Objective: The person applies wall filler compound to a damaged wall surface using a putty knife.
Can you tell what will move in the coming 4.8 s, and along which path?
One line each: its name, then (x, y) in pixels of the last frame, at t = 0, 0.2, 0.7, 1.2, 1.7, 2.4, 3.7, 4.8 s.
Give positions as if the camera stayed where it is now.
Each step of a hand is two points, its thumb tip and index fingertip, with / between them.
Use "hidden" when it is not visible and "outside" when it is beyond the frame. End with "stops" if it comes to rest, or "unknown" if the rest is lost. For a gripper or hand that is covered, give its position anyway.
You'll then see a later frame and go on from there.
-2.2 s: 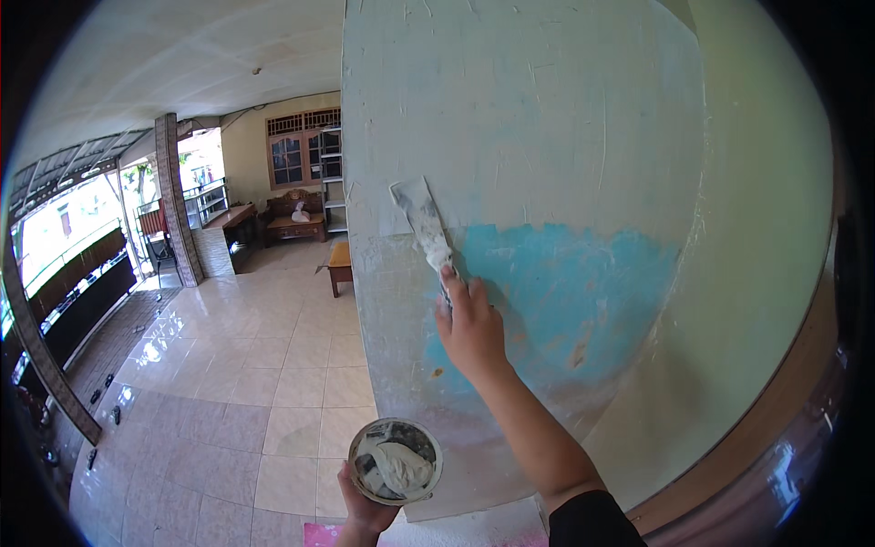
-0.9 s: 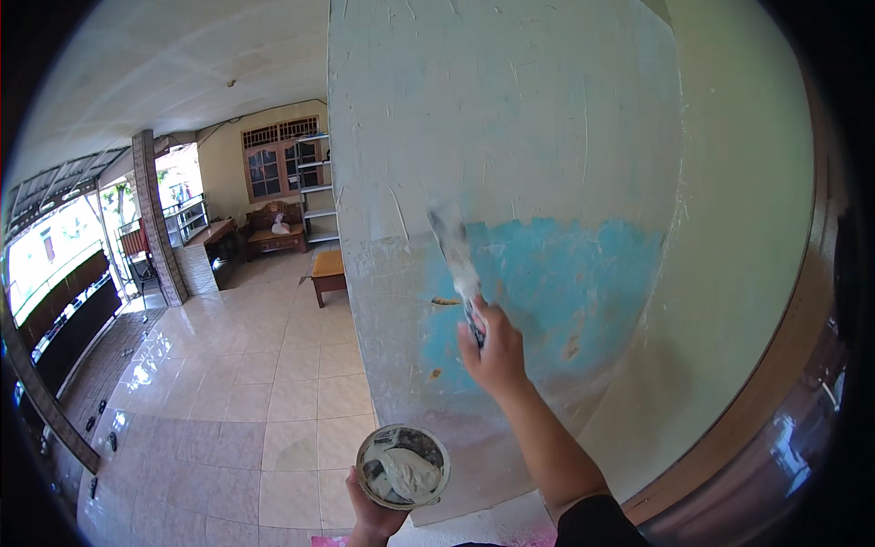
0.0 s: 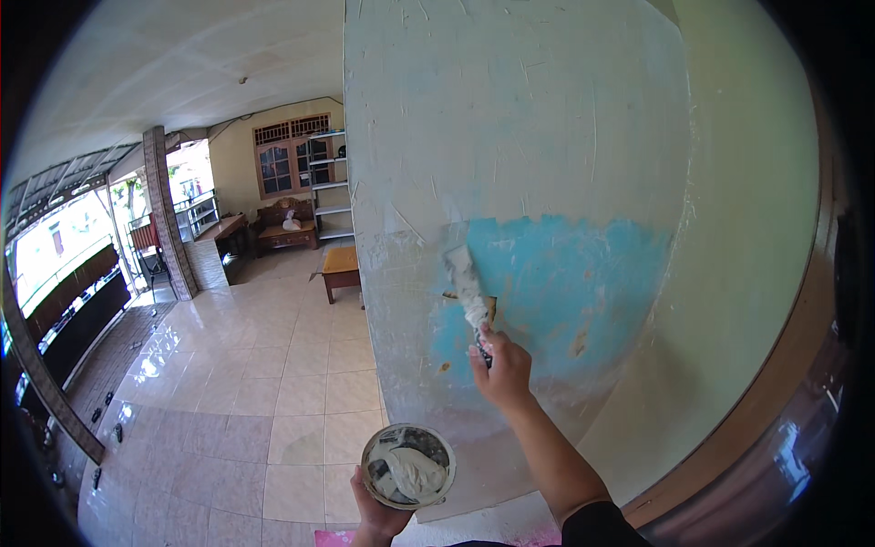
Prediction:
putty knife: (473, 306) (461, 239) (485, 368) (509, 410) (561, 405) (590, 399) (510, 409) (497, 404)
round tub of wall filler: (409, 466) (412, 466) (420, 465) (444, 451) (492, 423) (523, 411) (454, 426) (442, 429)
right hand: (468, 349)/(481, 324) (456, 294)/(469, 260) (498, 407)/(508, 375) (533, 438)/(531, 411) (591, 424)/(584, 400) (624, 397)/(608, 381) (542, 426)/(538, 403) (526, 423)/(527, 400)

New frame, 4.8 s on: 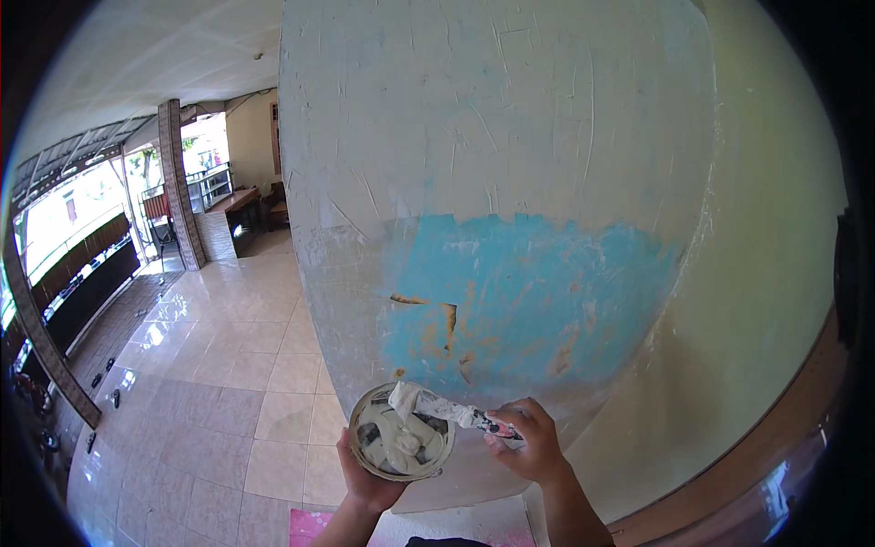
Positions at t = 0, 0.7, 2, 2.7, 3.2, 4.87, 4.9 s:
putty knife: (458, 414) (446, 420) (426, 405) (430, 296) (406, 143) (473, 298) (471, 297)
round tub of wall filler: (401, 431) (393, 431) (375, 421) (371, 424) (371, 426) hidden hidden
left hand: (343, 428)/(397, 408) (334, 427)/(390, 407) (314, 417)/(374, 397) (313, 423)/(369, 402) (316, 428)/(367, 406) unknown
right hand: (488, 437)/(489, 415) (475, 435)/(468, 414) (458, 416)/(452, 397) (456, 353)/(461, 311) (440, 210)/(425, 163) (464, 337)/(479, 312) (463, 335)/(479, 310)

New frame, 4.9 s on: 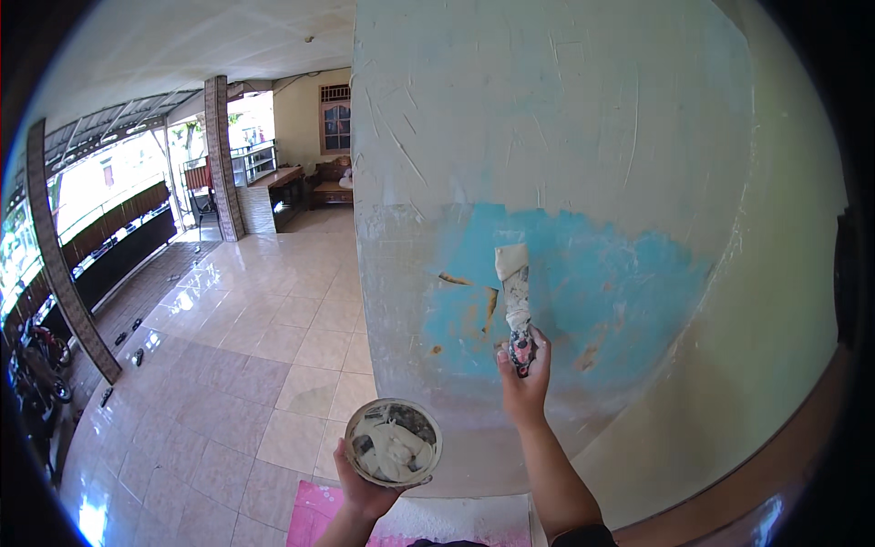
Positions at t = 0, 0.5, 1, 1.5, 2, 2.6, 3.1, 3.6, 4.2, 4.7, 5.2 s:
putty knife: (517, 310) (524, 267) (546, 262) (554, 280) (495, 416) (536, 402) (566, 308) (564, 239) (549, 277) (528, 278) (523, 302)
right hand: (503, 351)/(523, 325) (517, 307)/(534, 281) (534, 312)/(553, 288) (537, 335)/(563, 305) (542, 437)/(514, 415) (543, 442)/(554, 413) (558, 355)/(575, 328) (550, 290)/(573, 260) (530, 327)/(552, 299) (510, 331)/(531, 305) (504, 346)/(525, 322)

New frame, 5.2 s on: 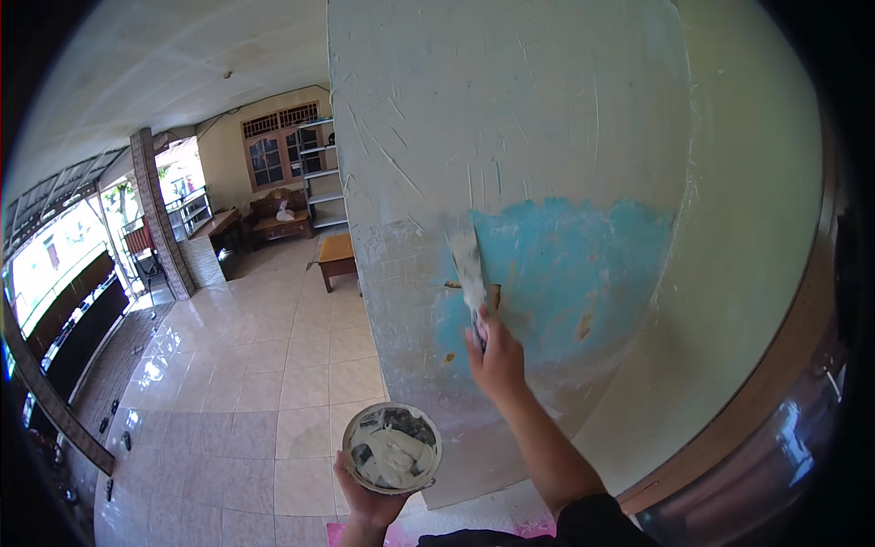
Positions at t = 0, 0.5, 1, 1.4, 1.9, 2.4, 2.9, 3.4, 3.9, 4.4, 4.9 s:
putty knife: (473, 289) (462, 296) (468, 242) (479, 147) (481, 164) (486, 209) (493, 308) (516, 315) (534, 376) (543, 360) (524, 68)
round tub of wall filler: (391, 447) (391, 449) (388, 449) (387, 448) (386, 447) (384, 449) (387, 448) (383, 448) (407, 454) (418, 455) (396, 455)
left hand: (336, 453)/(386, 428) (338, 450)/(387, 430) (335, 450)/(384, 430) (333, 451)/(381, 428) (333, 451)/(380, 427) (333, 452)/(379, 430) (336, 448)/(383, 427) (333, 450)/(377, 429) (427, 484)/(388, 444) (441, 486)/(402, 445) (355, 468)/(385, 441)
right hand: (466, 333)/(479, 306) (454, 339)/(467, 314) (460, 294)/(475, 265) (477, 213)/(495, 175) (484, 227)/(498, 189) (515, 270)/(512, 234) (496, 356)/(506, 329) (512, 357)/(525, 334) (525, 412)/(548, 388) (540, 397)/(556, 375) (541, 132)/(552, 85)

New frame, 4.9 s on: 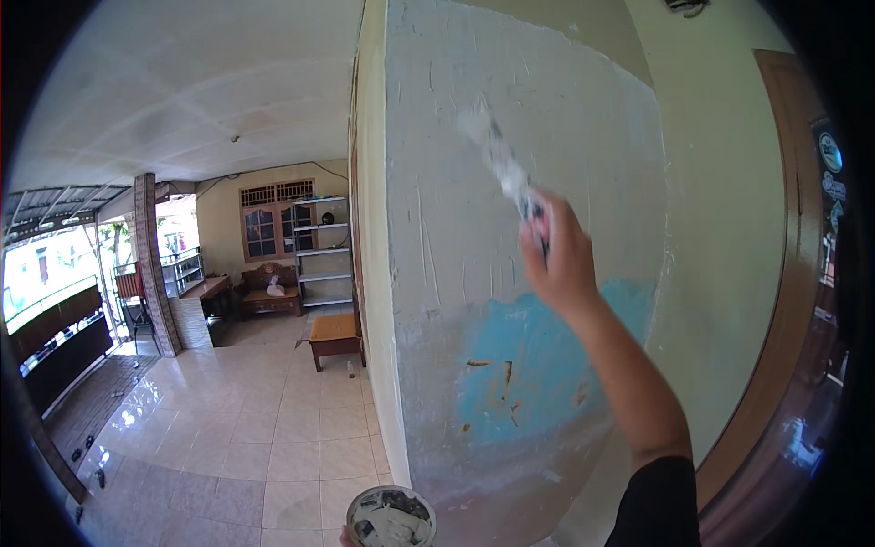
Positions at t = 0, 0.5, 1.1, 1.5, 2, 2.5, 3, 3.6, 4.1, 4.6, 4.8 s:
putty knife: (510, 176) (451, 73) (474, 255) (487, 129) (472, 346) (505, 290) (509, 325) (511, 290) (519, 342) (531, 390) (561, 398)
round tub of wall filler: (391, 521) (373, 525) (396, 522) (388, 525) (393, 528) (400, 529) (405, 529) (438, 526) (456, 523) (464, 520) (463, 519)
left hand: (351, 532)/(379, 509) (327, 531)/(360, 511) (401, 543)/(380, 513) outside/(379, 516) outside/(377, 515) (349, 526)/(386, 516) outside/(391, 521) (388, 533)/(419, 512) (410, 524)/(452, 507) (419, 522)/(458, 504) (417, 522)/(456, 502)
right hand: (523, 230)/(533, 191) (456, 101)/(468, 81) (474, 309)/(485, 278) (489, 168)/(504, 144) (469, 388)/(480, 360) (499, 335)/(514, 308) (496, 365)/(513, 339) (503, 332)/(518, 304) (511, 385)/(526, 358) (528, 425)/(540, 402) (556, 425)/(572, 406)

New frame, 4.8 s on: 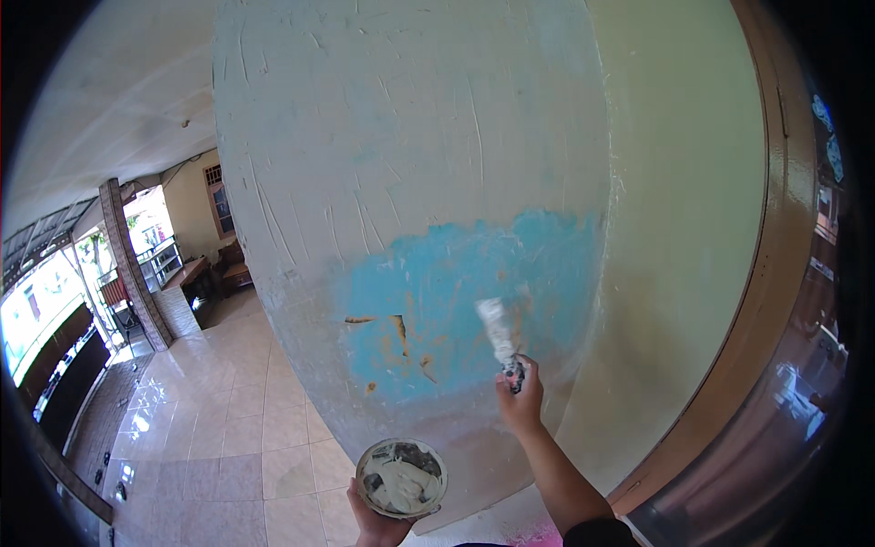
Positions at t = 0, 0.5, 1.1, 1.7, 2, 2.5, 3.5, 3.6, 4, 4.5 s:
putty knife: (502, 346) (542, 343) (528, 349) (493, 386) (487, 395) (473, 385) (490, 375) (490, 381) (502, 376) (554, 134)
round tub of wall filler: (401, 477) (429, 462) (442, 423) (437, 391) (436, 408) (422, 417) (434, 418) stops
left hand: (350, 480)/(396, 459) (380, 464)/(424, 446) (390, 429)/(428, 405) (380, 398)/(418, 375) (379, 406)/(426, 389) (363, 412)/(415, 395) (374, 412)/(425, 398) (375, 412)/(426, 398) (380, 420)/(427, 401) (383, 432)/(421, 405)
right hand: (496, 376)/(515, 355) (536, 370)/(549, 353) (542, 367)/(542, 350) (539, 397)/(526, 377) (523, 398)/(514, 374) (505, 398)/(507, 374) (515, 391)/(517, 379) (517, 389)/(514, 388) (520, 385)/(510, 388) (556, 176)/(565, 154)

